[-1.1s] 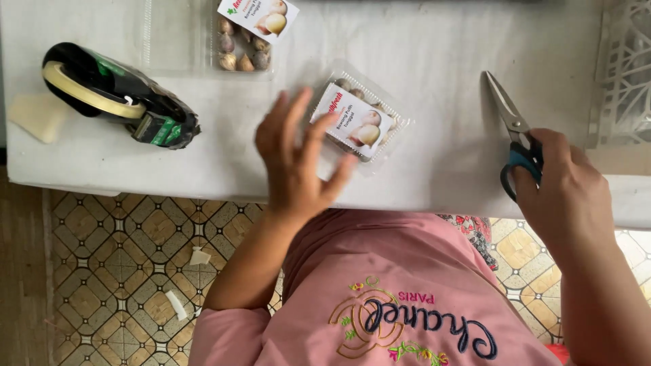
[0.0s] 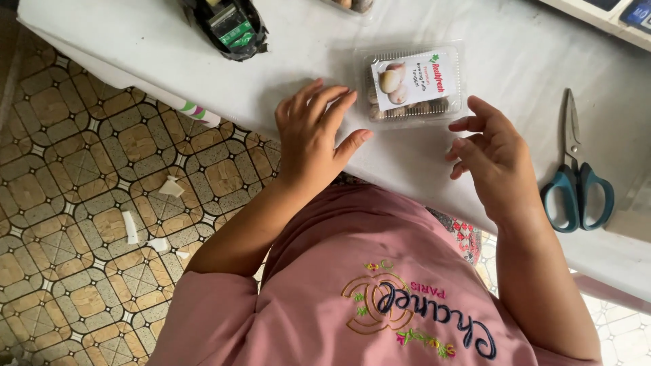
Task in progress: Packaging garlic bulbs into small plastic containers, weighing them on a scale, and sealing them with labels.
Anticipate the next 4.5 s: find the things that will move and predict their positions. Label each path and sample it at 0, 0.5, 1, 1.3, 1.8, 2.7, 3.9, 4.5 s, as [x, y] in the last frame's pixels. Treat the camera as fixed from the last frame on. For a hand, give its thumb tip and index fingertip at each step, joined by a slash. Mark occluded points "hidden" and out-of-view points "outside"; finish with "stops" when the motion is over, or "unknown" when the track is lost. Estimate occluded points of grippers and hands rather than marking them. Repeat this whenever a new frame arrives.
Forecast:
clear labeled garlic container: [412, 84] [417, 84] [415, 89] [425, 74] outside outside hidden hidden
left hand: [371, 132]/[351, 97] [374, 123]/[355, 123] [366, 125]/[353, 124] [373, 126]/[354, 123] [341, 109]/[333, 103] [322, 99]/[306, 90] [381, 99]/[373, 99] [466, 150]/[462, 150]
right hand: [460, 143]/[469, 103] [455, 122]/[460, 103] [446, 132]/[463, 122] [454, 99]/[473, 92] outside outside outside outside

